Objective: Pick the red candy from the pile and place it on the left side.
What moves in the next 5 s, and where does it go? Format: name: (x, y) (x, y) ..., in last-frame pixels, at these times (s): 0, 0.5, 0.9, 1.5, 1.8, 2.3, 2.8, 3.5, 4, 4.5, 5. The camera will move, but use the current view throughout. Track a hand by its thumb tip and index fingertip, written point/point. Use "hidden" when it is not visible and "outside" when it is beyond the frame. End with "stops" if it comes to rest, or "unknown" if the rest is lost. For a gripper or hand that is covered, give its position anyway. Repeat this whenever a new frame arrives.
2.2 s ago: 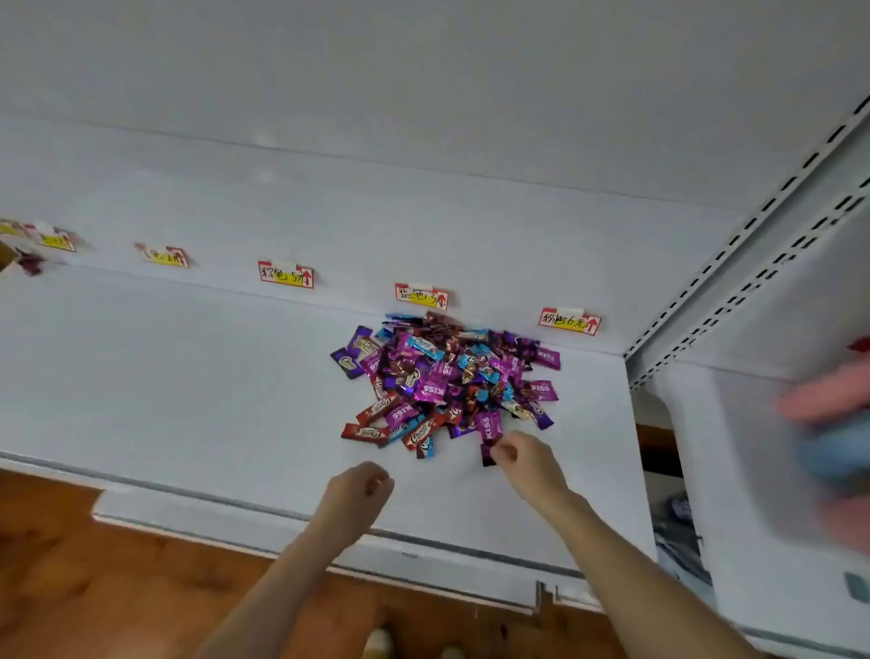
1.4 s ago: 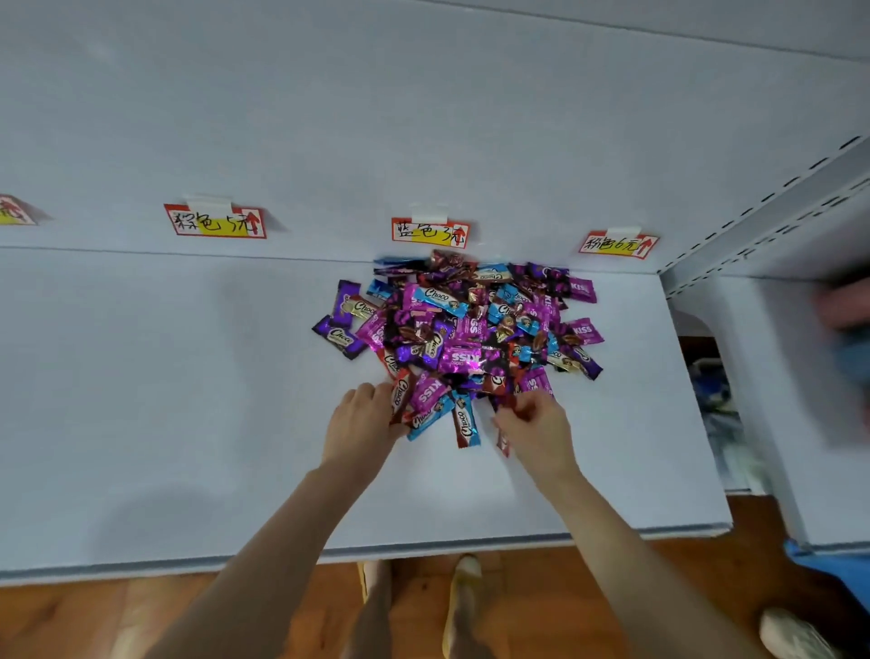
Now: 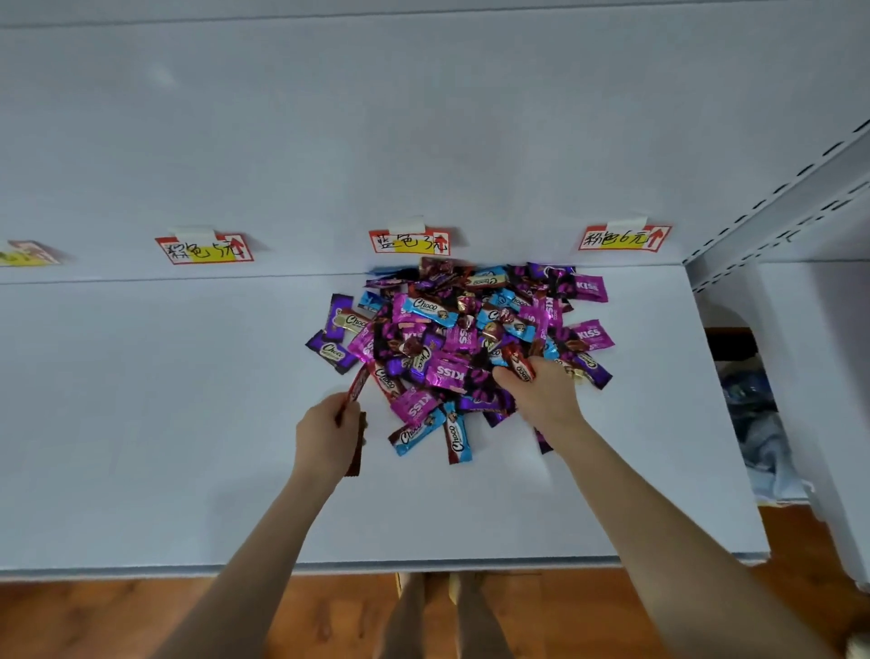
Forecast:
bunch of red candy bars: (355, 419) (369, 395) (358, 420) (377, 389) (358, 423) (339, 416) (330, 414) (431, 291) (451, 283) (336, 329) outside
bunch of red candy bars: (518, 364) (580, 401) (552, 394) (575, 382) (505, 334) (441, 328) (441, 317) (562, 292) (578, 324) (466, 311) outside
left hand: (345, 402)/(362, 410) (377, 366)/(370, 379) (380, 382)/(372, 408) (398, 386)/(382, 395) (366, 410)/(362, 404) (351, 409)/(345, 410) (342, 404)/(305, 376) (436, 296)/(437, 291) (458, 289)/(438, 294) (343, 332)/(341, 350) outside
right hand: (496, 368)/(507, 385) (558, 398)/(556, 385) (534, 390)/(534, 407) (560, 364)/(555, 385) (496, 323)/(492, 314) (440, 328)/(440, 317) (434, 320)/(455, 315) (529, 288)/(531, 296) (563, 296)/(562, 310) (445, 295)/(453, 298) (3, 431)/(26, 436)

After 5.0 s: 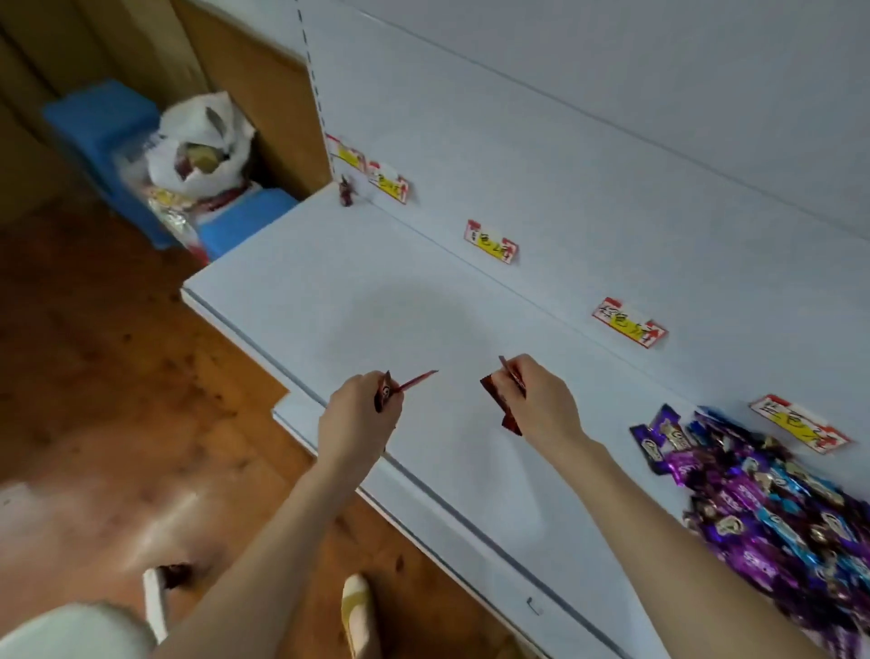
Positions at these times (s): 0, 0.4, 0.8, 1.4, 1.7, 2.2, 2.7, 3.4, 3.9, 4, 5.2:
bunch of red candy bars: (391, 389) (269, 316) (263, 265) (289, 249) (324, 261) (342, 277) (323, 273) stops
bunch of red candy bars: (504, 394) (359, 306) (332, 249) (331, 234) (360, 244) (369, 242) stops
left hand: (397, 387)/(393, 399) (273, 314)/(272, 319) (264, 258)/(261, 263) (287, 243)/(283, 247) (319, 257)/(314, 265) (343, 262)/(340, 245) (332, 293)/(340, 281) (546, 487)/(560, 479) (656, 556)/(660, 538) (672, 541)/(674, 523) (736, 468)/(727, 485)
right hand: (499, 369)/(504, 380) (356, 284)/(359, 294) (326, 226)/(334, 235) (329, 211)/(339, 222) (358, 225)/(367, 234) (359, 228)/(375, 228) (425, 264)/(436, 264) (691, 604)/(716, 606) outside outside (805, 519)/(814, 517)

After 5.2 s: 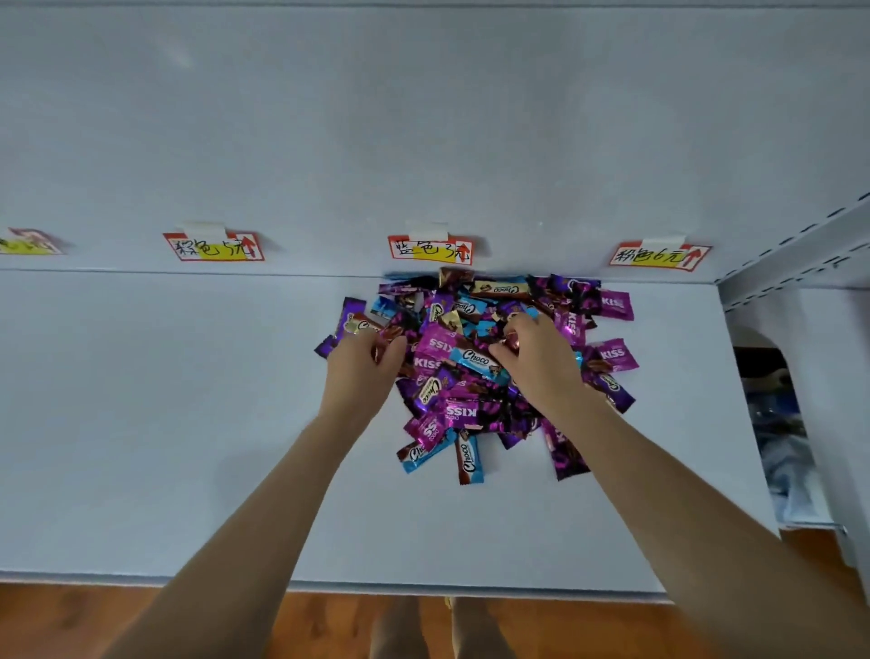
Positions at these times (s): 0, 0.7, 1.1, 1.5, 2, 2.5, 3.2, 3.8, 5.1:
handful of round foil-wrapped candies: (385, 342) (457, 280) (446, 299) (354, 418) (6, 640) outside outside outside outside
handful of round foil-wrapped candies: (511, 340) (659, 419) (636, 391) (550, 354) (217, 460) outside outside outside outside
left hand: (398, 335)/(390, 362) (462, 275)/(441, 271) (452, 306)/(437, 289) (372, 407)/(361, 389) (130, 548)/(110, 540) outside outside outside outside
right hand: (490, 336)/(506, 325) (622, 406)/(614, 400) (600, 382)/(596, 387) (522, 338)/(523, 338) (296, 404)/(307, 400) outside outside outside (68, 454)/(116, 427)

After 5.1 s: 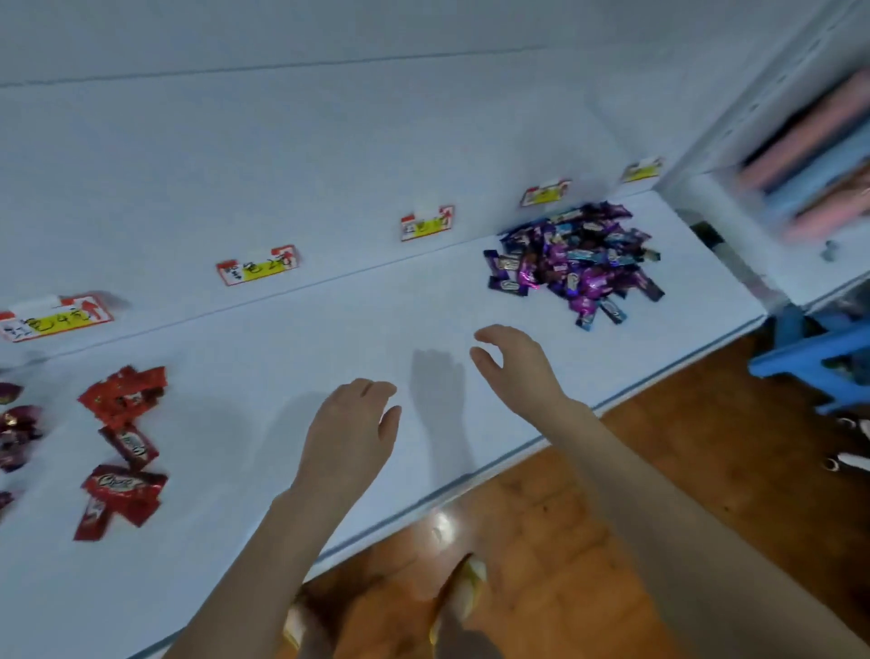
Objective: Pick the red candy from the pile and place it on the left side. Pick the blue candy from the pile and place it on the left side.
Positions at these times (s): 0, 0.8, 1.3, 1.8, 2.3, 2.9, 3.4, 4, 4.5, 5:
bunch of blue candy bars: hidden (583, 256) (583, 256) (572, 260) (593, 277) (603, 267) (611, 241) (651, 246) (647, 234) (611, 258)
left hand: (391, 403)/(389, 381) (586, 308)/(575, 298) (580, 289)/(563, 282) (570, 287)/(554, 283) (546, 240)/(534, 244) (563, 263)/(546, 260) (597, 249)/(586, 253) (622, 224)/(594, 222) (611, 219)/(594, 221) (597, 259)/(594, 259)
right hand: (472, 346)/(473, 331) (650, 293)/(642, 287) (606, 275)/(598, 268) (577, 258)/(569, 244) (598, 267)/(588, 270) (612, 259)/(601, 260) (607, 238)/(608, 233) (649, 247)/(648, 246) (644, 238)/(651, 232) (610, 263)/(616, 258)

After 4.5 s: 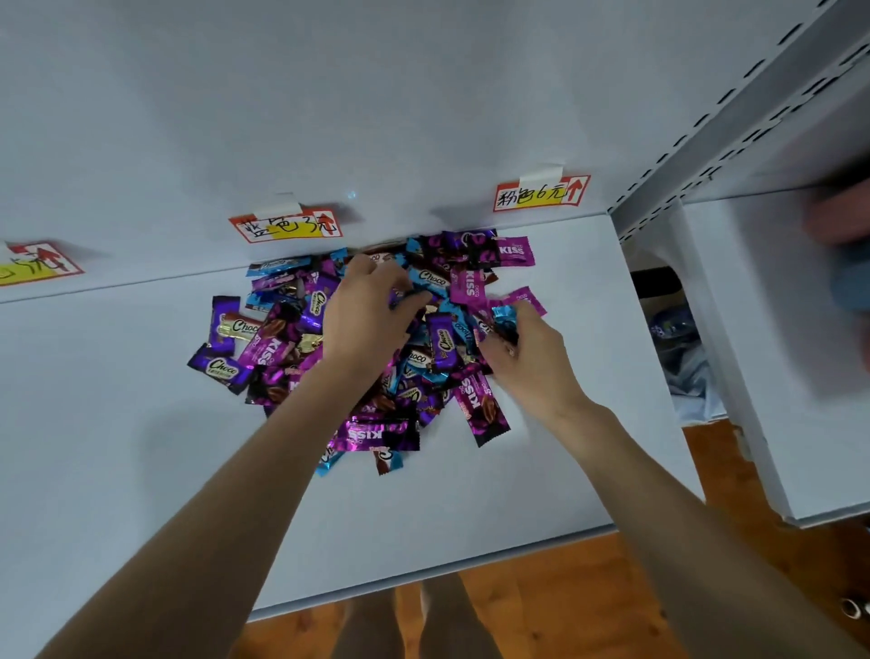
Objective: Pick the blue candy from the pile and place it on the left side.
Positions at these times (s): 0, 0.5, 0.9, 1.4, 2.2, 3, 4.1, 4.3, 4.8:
bunch of blue candy bars: hidden (364, 365) (397, 360) (400, 336) (381, 338) (412, 296) (365, 283) (361, 282) (337, 277)
bunch of blue candy bars: (503, 322) (440, 344) (460, 357) (479, 357) (462, 320) (536, 373) (470, 301) (462, 303) (439, 301)
left hand: (424, 288)/(400, 283) (370, 361)/(370, 355) (407, 369)/(380, 350) (395, 339)/(393, 329) (395, 338)/(381, 345) (411, 296)/(401, 282) (362, 285)/(365, 254) (362, 291)/(354, 261) (347, 272)/(329, 263)
right hand: (486, 332)/(495, 326) (421, 358)/(438, 350) (437, 362)/(447, 355) (457, 361)/(466, 374) (452, 326)/(468, 309) (518, 378)/(520, 376) (459, 302)/(463, 314) (444, 301)/(454, 301) (426, 309)/(429, 302)

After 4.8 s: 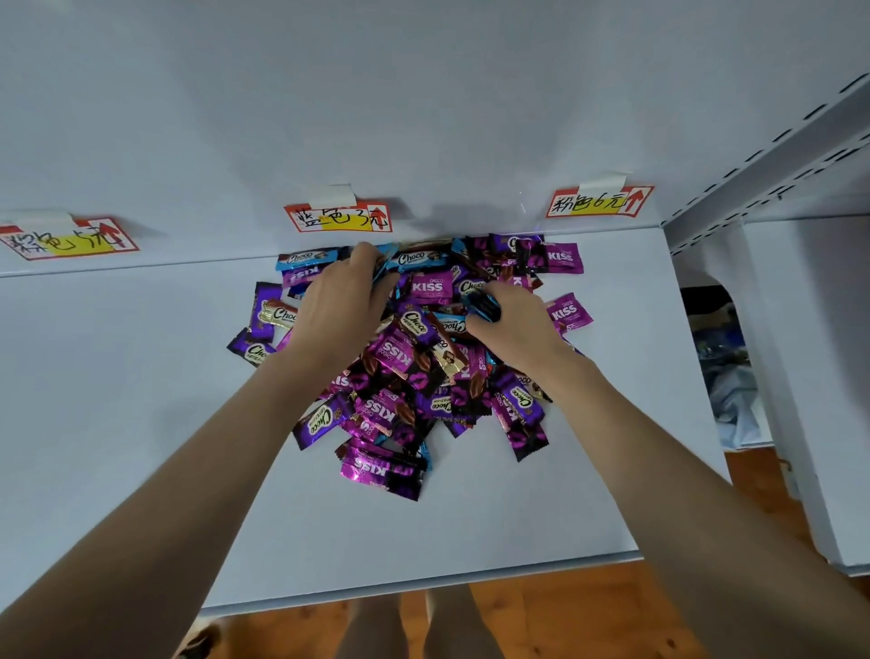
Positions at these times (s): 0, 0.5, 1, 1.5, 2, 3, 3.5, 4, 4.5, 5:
bunch of blue candy bars: (382, 273) (391, 286) (400, 301) (410, 316) (55, 551) outside outside (103, 450) (172, 421) (206, 425)
bunch of blue candy bars: (480, 304) (474, 322) (480, 323) (523, 324) (194, 385) outside outside (173, 345) (253, 330) (302, 340)
pile of mixed wrapped candies: (415, 351) (415, 351) (415, 351) (415, 351) (415, 351) (415, 351) (415, 351) (415, 351) (415, 351) (437, 356)
left hand: (393, 268)/(374, 258) (411, 268)/(411, 234) (401, 274)/(408, 255) (404, 321)/(397, 323) (38, 560)/(46, 548) outside outside (96, 444)/(89, 438) (165, 420)/(152, 416) (199, 424)/(188, 415)
right hand: (467, 312)/(470, 305) (461, 327)/(472, 305) (475, 335)/(488, 329) (512, 337)/(518, 329) (172, 411)/(199, 388) outside outside (158, 355)/(188, 348) (247, 341)/(258, 315) (295, 350)/(311, 314)

